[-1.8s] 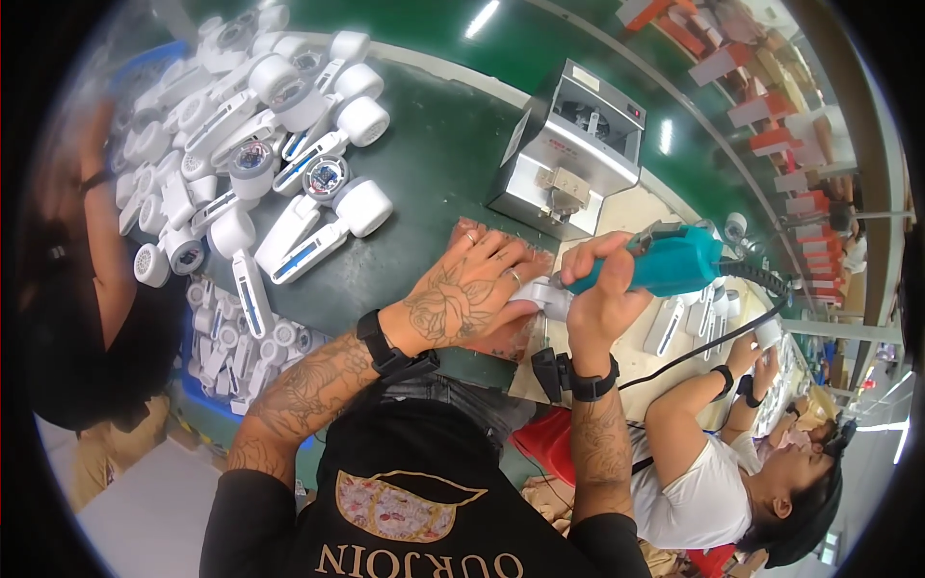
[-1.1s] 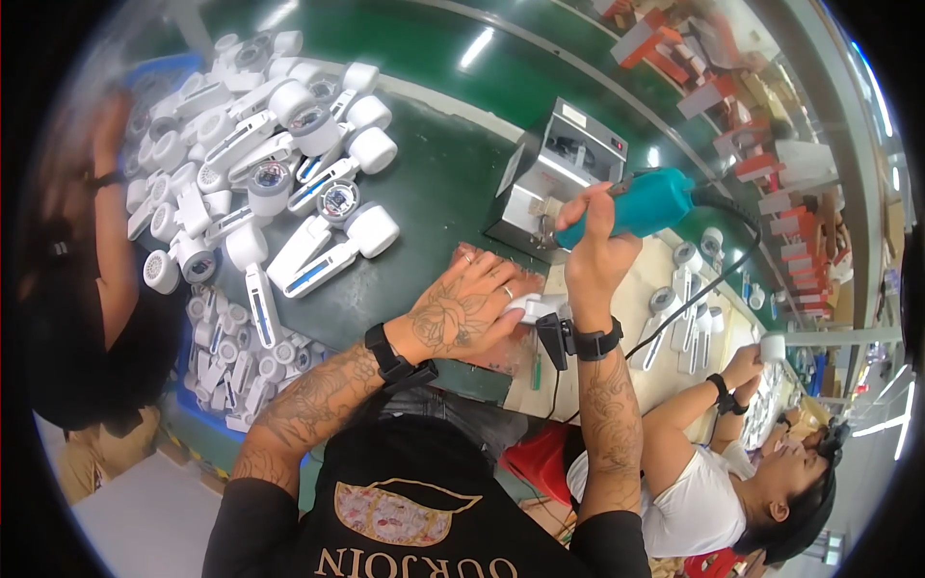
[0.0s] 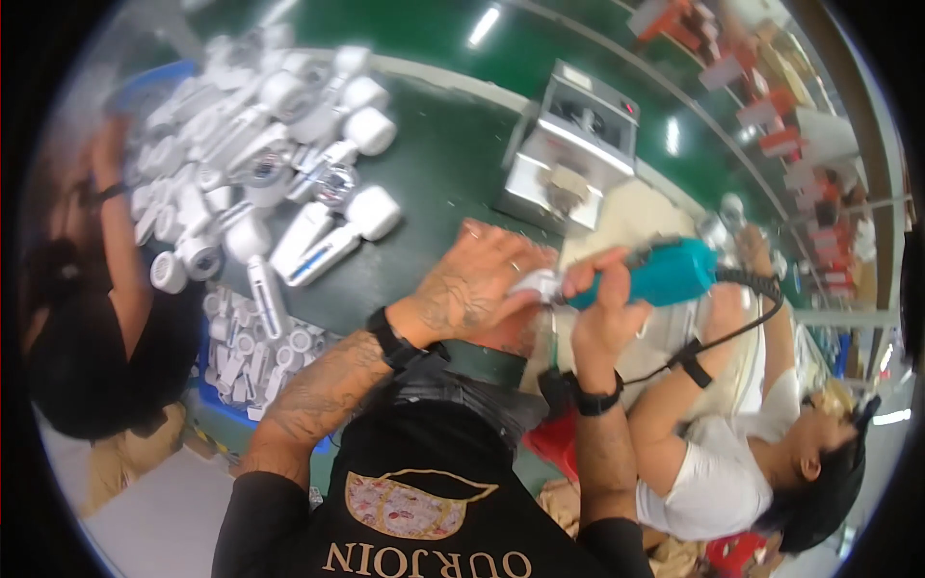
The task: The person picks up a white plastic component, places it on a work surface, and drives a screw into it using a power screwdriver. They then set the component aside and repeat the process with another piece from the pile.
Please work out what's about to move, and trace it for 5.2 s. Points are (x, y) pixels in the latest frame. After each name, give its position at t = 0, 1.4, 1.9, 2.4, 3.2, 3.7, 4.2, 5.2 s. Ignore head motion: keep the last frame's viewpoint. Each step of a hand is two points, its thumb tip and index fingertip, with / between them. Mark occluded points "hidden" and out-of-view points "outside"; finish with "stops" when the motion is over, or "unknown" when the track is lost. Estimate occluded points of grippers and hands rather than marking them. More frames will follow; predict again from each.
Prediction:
teal electric screwdriver: (653, 276) (658, 405) (675, 412) (708, 349) (655, 168) (670, 260) (654, 256) (665, 228)
white handheld fan: (676, 299) (676, 299) (658, 300) (575, 308) (536, 294) (545, 292) stops
left hand: (535, 299)/(550, 265) (596, 265)/(599, 247) (642, 307)/(636, 276) (548, 317)/(556, 290) (540, 311)/(549, 266) (540, 309)/(548, 263) (540, 310)/(549, 262) (532, 300)/(545, 262)
right hand: (622, 274)/(603, 268) (636, 424)/(624, 372) (650, 416)/(642, 373) (695, 345)/(673, 297) (631, 150)/(609, 145) (650, 253)/(623, 227) (626, 247)/(606, 244) (634, 207)/(612, 201)

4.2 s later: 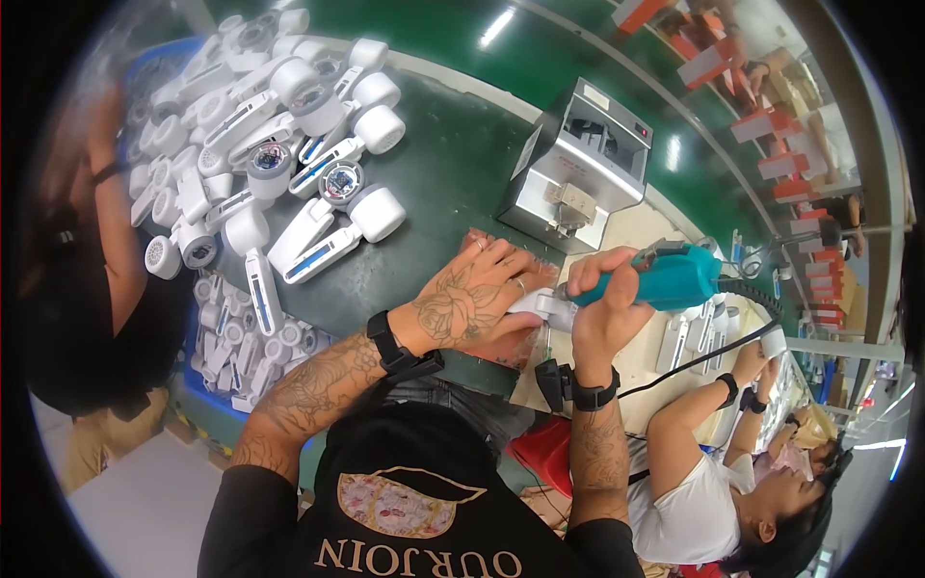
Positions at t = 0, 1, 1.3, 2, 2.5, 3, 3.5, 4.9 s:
teal electric screwdriver: (655, 279) (668, 252) (663, 314) (650, 309) (671, 436) (635, 421) (643, 452) (659, 197)
white handheld fan: (539, 303) (542, 303) (540, 301) (536, 302) (499, 306) (131, 104) hidden hidden
white handheld fan: (675, 332) (675, 332) (675, 332) (675, 332) (675, 332) (675, 332) (675, 332) (535, 300)
left hand: (535, 321)/(547, 274) (527, 311)/(542, 274) (527, 313)/(544, 275) (530, 308)/(546, 271) (471, 311)/(475, 270) (163, 88)/(170, 81) (639, 328)/(627, 298) (535, 320)/(550, 279)
right hand: (628, 268)/(608, 262) (640, 229)/(617, 220) (642, 312)/(617, 273) (621, 305)/(603, 291) (685, 448)/(663, 393) (627, 442)/(601, 383) (614, 472)/(606, 413) (638, 177)/(617, 169)

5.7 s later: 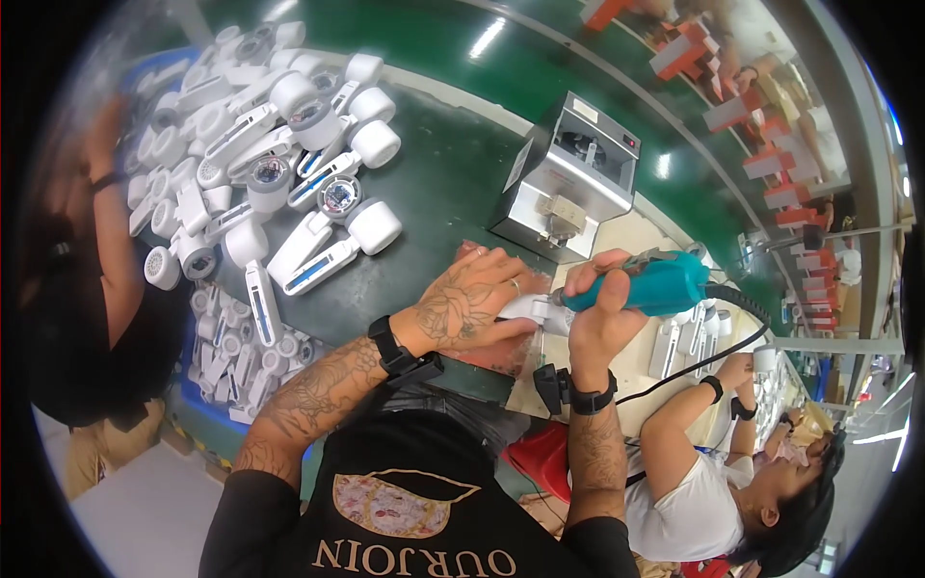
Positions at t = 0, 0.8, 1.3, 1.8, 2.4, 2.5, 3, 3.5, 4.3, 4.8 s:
teal electric screwdriver: (646, 285) (651, 204) (661, 308) (629, 316) (671, 374) (690, 418) (651, 409) (634, 443) (647, 437) (690, 291)
white handheld fan: (532, 308) (532, 307) (536, 305) (530, 308) (531, 329) (528, 326) (147, 105) hidden hidden hidden
white handheld fan: (666, 341) (666, 341) (666, 341) (666, 341) (666, 341) (666, 341) (666, 341) (666, 341) (638, 312) (536, 328)
left hand: (530, 328)/(537, 287) (530, 325)/(539, 284) (523, 316)/(540, 282) (519, 318)/(537, 284) (509, 343)/(529, 315) (491, 332)/(504, 296) (131, 119)/(136, 110) (622, 310)/(606, 299) (621, 320)/(617, 300) (524, 324)/(527, 299)
right hand: (623, 275)/(602, 257) (627, 184)/(610, 179) (643, 302)/(619, 267) (601, 307)/(589, 297) (660, 378)/(637, 335) (686, 422)/(664, 368) (644, 412)/(625, 364) (608, 460)/(597, 408) (623, 447)/(616, 401) (682, 296)/(648, 244)

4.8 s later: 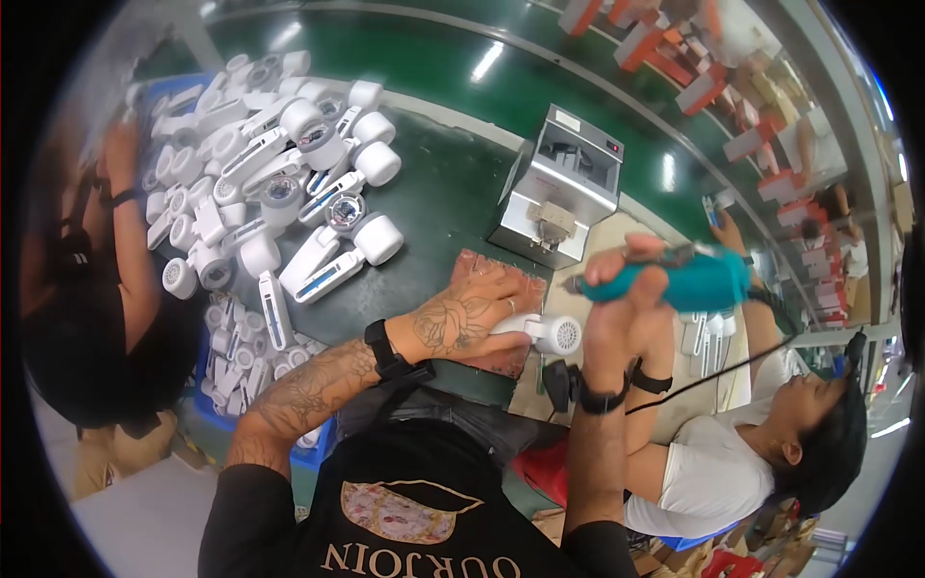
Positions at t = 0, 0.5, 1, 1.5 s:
teal electric screwdriver: (673, 280) (625, 206) (636, 287) (644, 295)
right hand: (663, 284)/(631, 240) (597, 193)/(584, 193) (608, 281)/(594, 261) (624, 289)/(599, 268)

